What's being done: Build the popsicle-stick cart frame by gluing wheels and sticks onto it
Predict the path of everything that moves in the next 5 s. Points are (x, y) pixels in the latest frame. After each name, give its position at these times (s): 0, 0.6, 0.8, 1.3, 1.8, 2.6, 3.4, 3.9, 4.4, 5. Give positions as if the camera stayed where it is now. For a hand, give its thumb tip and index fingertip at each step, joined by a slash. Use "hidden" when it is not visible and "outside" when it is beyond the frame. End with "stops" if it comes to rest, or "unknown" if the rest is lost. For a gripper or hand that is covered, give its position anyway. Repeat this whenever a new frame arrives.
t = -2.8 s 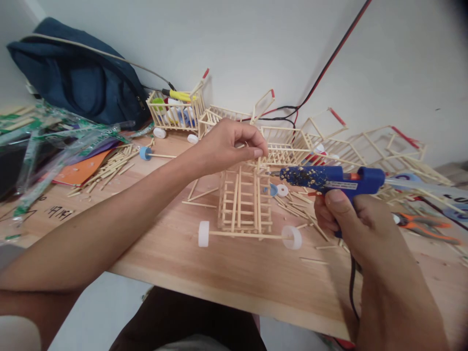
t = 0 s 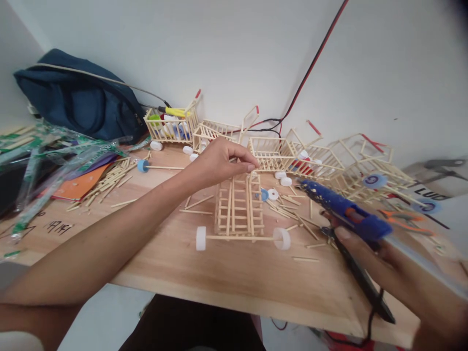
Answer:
blue hot glue gun: (351, 214) (381, 242) (393, 254) (431, 289) stops

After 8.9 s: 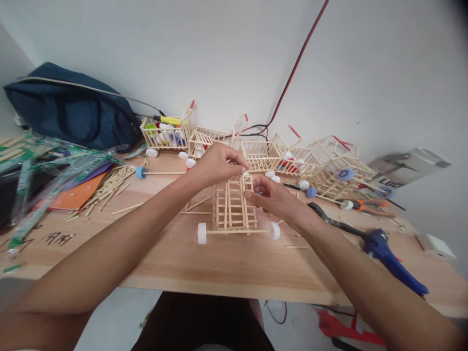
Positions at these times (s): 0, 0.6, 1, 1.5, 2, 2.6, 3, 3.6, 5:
right hand: (240, 196)/(252, 190) (257, 193)/(261, 191) (357, 259)/(368, 271) (371, 269)/(368, 268) (396, 273)/(392, 276) (339, 181)/(334, 191) (249, 178)/(248, 179) (246, 193)/(245, 181) (246, 195)/(244, 183)

